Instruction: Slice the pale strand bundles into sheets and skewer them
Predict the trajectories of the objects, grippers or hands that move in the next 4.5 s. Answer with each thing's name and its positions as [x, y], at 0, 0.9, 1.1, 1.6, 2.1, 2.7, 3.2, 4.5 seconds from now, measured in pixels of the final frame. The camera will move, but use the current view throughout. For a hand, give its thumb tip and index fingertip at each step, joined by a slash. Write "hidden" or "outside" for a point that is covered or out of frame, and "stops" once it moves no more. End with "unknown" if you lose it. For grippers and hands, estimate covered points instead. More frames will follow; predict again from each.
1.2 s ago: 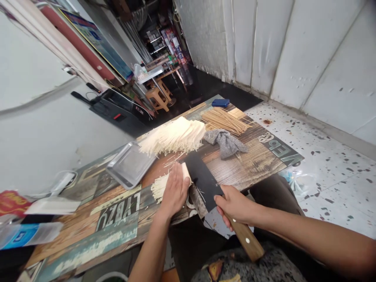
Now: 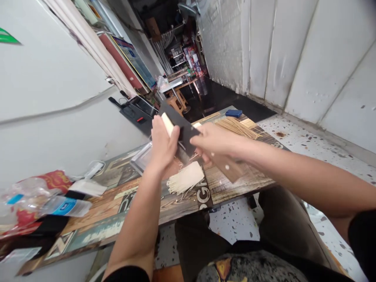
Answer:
cleaver with wooden handle: [189, 137] [241, 158] [238, 175] [230, 184] [228, 188] [226, 188] [225, 187] [212, 188]
right hand: [192, 144]/[195, 146] [245, 159]/[251, 165] [243, 181]/[249, 188] [233, 191]/[237, 196] [230, 194]/[234, 201] [230, 194]/[234, 201] [228, 196]/[233, 201] [215, 199]/[217, 201]

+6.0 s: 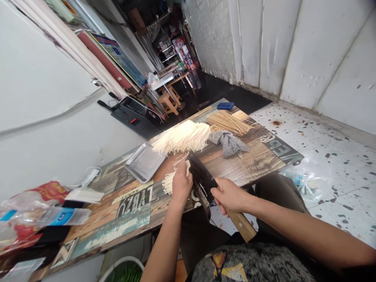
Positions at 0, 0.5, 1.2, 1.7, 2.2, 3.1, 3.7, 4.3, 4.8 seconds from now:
cleaver with wooden handle: [210, 187] [212, 186] [212, 186] [223, 176] [240, 165] [222, 182] [219, 184] stops
pale enoki mushroom bundle: [173, 180] [173, 182] [182, 178] stops
pale enoki mushroom sheet: [180, 173] [179, 174] [149, 176] [127, 138] [182, 134] hidden hidden hidden hidden
left hand: [189, 171]/[188, 158] [189, 168]/[189, 161] [133, 172]/[132, 171] [116, 136]/[115, 133] [191, 129]/[190, 126] [197, 177]/[192, 164] stops
right hand: [212, 194]/[215, 196] [216, 195]/[219, 195] [219, 192]/[220, 193] [224, 184]/[230, 187] [246, 173]/[252, 183] [227, 191]/[230, 193] [223, 193]/[226, 195] stops

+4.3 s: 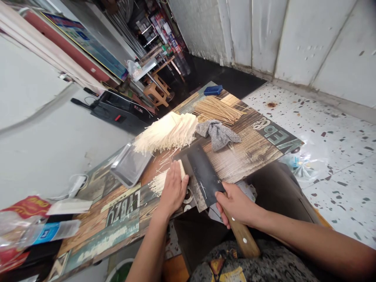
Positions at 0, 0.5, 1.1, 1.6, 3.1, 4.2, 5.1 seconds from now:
cleaver with wooden handle: [209, 184] [209, 185] [209, 185] [209, 185] [202, 180] [198, 187] [224, 164]
pale enoki mushroom bundle: [167, 179] [167, 179] [166, 178] hidden [162, 183] [153, 188] [168, 174]
pale enoki mushroom sheet: hidden hidden hidden hidden [170, 174] [166, 175] [106, 153]
right hand: [212, 195]/[218, 200] [213, 195]/[218, 198] [214, 196]/[218, 198] [214, 195]/[217, 199] [205, 192]/[207, 197] [203, 197]/[204, 199] [234, 170]/[247, 175]

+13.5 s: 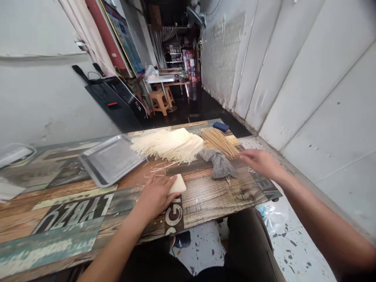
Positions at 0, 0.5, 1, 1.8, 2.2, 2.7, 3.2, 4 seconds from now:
pale enoki mushroom bundle: [170, 186] [165, 190] [163, 191] [163, 191] [163, 191] [165, 191] [166, 190] [169, 188]
rectangular metal tray: [113, 160] [113, 160] [113, 160] [109, 168] [101, 182] stops
bamboo skewer: hidden hidden [227, 139] [219, 230] [204, 240] [200, 209] [199, 212] [199, 206]
left hand: [178, 191]/[178, 178] [184, 197]/[178, 177] [188, 228]/[181, 200] [93, 203]/[94, 203] [141, 218]/[141, 199] [180, 191]/[181, 182] [177, 191]/[177, 176] [181, 186]/[178, 173]
right hand: [241, 157]/[237, 158] [228, 148]/[230, 147] [227, 138]/[231, 142] [224, 237]/[218, 235] [198, 241]/[200, 247] [217, 232]/[205, 216] [213, 231]/[201, 216] [214, 226]/[204, 213]

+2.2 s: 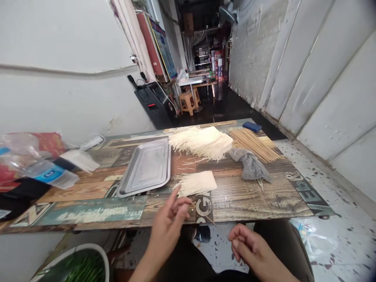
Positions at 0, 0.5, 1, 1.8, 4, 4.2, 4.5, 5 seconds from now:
bamboo skewer: [236, 239] [231, 208] [230, 211] [230, 205] hidden [229, 201] stops
left hand: [181, 202]/[180, 186] [213, 186]/[212, 178] [208, 186]/[208, 172] [212, 182]/[209, 170] stops
right hand: [231, 238]/[232, 245] [250, 235]/[237, 216] [245, 234]/[231, 215] [245, 228]/[234, 213] unknown

